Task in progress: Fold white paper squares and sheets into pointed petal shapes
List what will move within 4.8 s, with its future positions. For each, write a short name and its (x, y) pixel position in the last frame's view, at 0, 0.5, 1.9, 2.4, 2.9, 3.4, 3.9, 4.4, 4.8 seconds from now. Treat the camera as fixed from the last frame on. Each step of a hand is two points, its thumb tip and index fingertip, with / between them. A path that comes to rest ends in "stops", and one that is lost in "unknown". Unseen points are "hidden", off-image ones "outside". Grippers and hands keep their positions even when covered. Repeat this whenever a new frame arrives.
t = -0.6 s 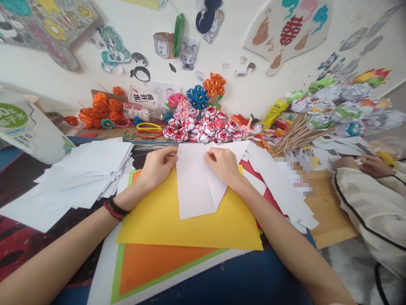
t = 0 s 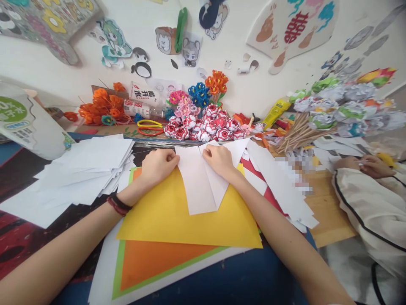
white folded paper triangle: (221, 176) (220, 176) (222, 176) (222, 175) (222, 157) stops
left hand: (178, 157)/(175, 163) (177, 158)/(175, 165) (180, 170)/(175, 178) (181, 170)/(175, 179) (184, 172)/(176, 183) (180, 180)/(173, 190) (186, 181)/(172, 193) (184, 184)/(172, 194) (183, 186)/(172, 196)
right hand: (207, 151)/(208, 156) (207, 151)/(208, 155) (207, 155)/(208, 158) (208, 154)/(209, 159) (207, 159)/(209, 165) (208, 160)/(209, 166) (209, 163)/(209, 167) stops

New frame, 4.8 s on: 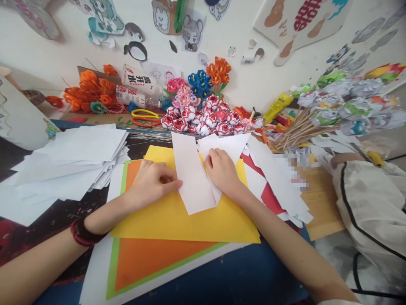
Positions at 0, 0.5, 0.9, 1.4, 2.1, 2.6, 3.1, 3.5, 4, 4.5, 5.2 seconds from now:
white rectangular paper strip: (192, 174) (193, 176) (193, 176) (193, 174) (194, 176) (191, 176) (192, 175) (190, 178) (189, 179) (185, 175) (194, 159)
left hand: (182, 181)/(170, 192) (184, 177)/(169, 190) (185, 180)/(172, 189) (183, 184)/(170, 193) (187, 192)/(173, 208) (191, 195)/(173, 213) (188, 200)/(172, 218) (186, 202)/(167, 218) (185, 207)/(167, 221) (174, 198)/(149, 212) (209, 187)/(217, 184)
right hand: (210, 157)/(209, 162) (213, 171)/(222, 175) (214, 193)/(221, 187) (215, 191)/(221, 187) (215, 190)/(221, 187) (215, 190)/(221, 188) (218, 199)/(220, 189) (218, 201)/(220, 189) (217, 204)/(221, 189) (219, 193)/(222, 189) (227, 174)/(219, 175)

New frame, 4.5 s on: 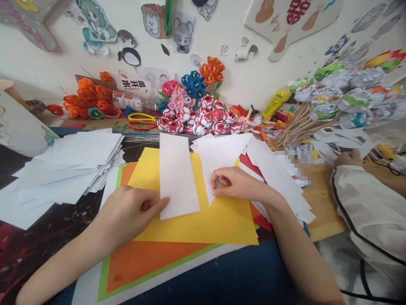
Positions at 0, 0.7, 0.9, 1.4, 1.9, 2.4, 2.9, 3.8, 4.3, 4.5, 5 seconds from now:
white rectangular paper strip: (178, 176) (184, 160) (155, 221) stops
white folded paper triangle: (219, 156) (221, 152) (219, 151) (219, 157) (254, 150) (258, 297) (208, 226) (210, 228) (209, 227) (208, 228) (206, 233)
left hand: (165, 200)/(141, 214) (201, 188)/(210, 184) (205, 189)/(211, 186) (207, 202)/(216, 200) (227, 153)/(233, 150) (198, 171)/(190, 183) (182, 168)/(181, 175) (182, 176)/(180, 182) (181, 178)/(181, 183) stops
right hand: (213, 193)/(216, 189) (221, 173)/(212, 175) (225, 170)/(213, 172) (233, 190)/(211, 183) (236, 157)/(233, 160) (199, 161)/(198, 159) (184, 175)/(190, 178) (185, 180)/(201, 180) (184, 178)/(202, 179) (184, 179)/(202, 179) (184, 177)/(199, 181)

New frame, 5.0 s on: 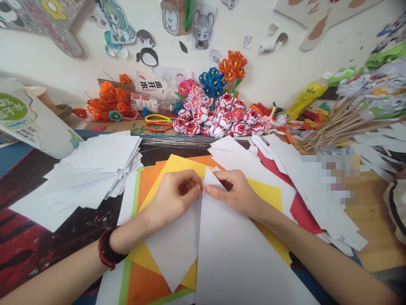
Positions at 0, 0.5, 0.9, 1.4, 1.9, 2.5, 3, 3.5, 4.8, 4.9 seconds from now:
white folded paper triangle: (235, 258) (237, 256) (237, 256) (235, 257) (235, 257) (231, 247) (231, 252) (234, 261) (239, 261) (238, 262)
left hand: (200, 187)/(200, 192) (204, 185)/(201, 193) (204, 188)/(202, 194) (201, 189)/(200, 195) (201, 190)/(199, 195) (201, 184)/(196, 195) (201, 176)/(196, 189) (203, 180)/(204, 185) (204, 185)/(206, 189) (203, 186)/(206, 189)
right hand: (206, 186)/(221, 191) (207, 182)/(218, 189) (207, 183)/(221, 188) (205, 197)/(215, 193) (204, 194)/(211, 194) (210, 186)/(212, 187) (209, 187)/(218, 191) (207, 191)/(217, 197) (207, 195)/(217, 198) (206, 196)/(216, 198)

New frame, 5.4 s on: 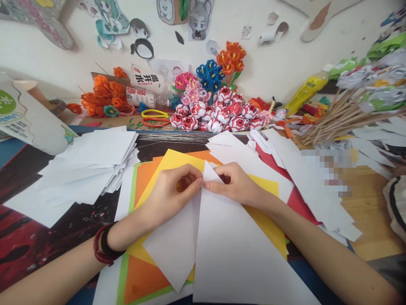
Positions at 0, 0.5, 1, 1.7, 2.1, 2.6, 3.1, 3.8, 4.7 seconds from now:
left hand: (201, 180)/(203, 183) (201, 180)/(203, 183) (201, 180)/(202, 183) (200, 181)/(201, 185) (200, 183)/(202, 187) (199, 184)/(202, 187) (201, 182)/(202, 185) (199, 184)/(202, 187) (197, 186)/(198, 190)
right hand: (205, 188)/(216, 190) (205, 189)/(217, 190) (204, 189)/(219, 190) (206, 180)/(225, 182) (206, 182)/(227, 181) (205, 186)/(226, 184) (205, 183)/(227, 182) (206, 183)/(221, 185) (204, 185)/(217, 191)

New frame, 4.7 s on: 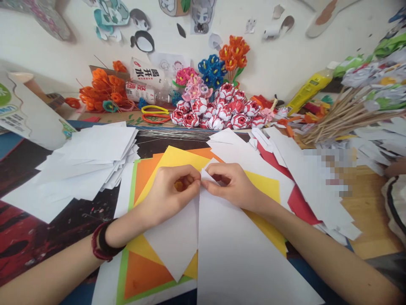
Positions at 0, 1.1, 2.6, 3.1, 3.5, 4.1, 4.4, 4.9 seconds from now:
white folded paper triangle: (237, 256) (236, 253) (236, 253) (238, 253) (237, 254) (235, 244) (232, 241) (239, 249)
left hand: (198, 183)/(199, 188) (203, 180)/(202, 182) (200, 180)/(201, 184) (199, 181)/(201, 186) (198, 181)/(199, 185) (189, 171)/(185, 182) (179, 153)/(166, 171) unknown
right hand: (205, 183)/(218, 188) (207, 177)/(213, 183) (206, 181)/(211, 184) (206, 183)/(219, 186) (204, 182)/(217, 187) (210, 173)/(213, 176) (212, 165)/(218, 171) (217, 166)/(220, 169)

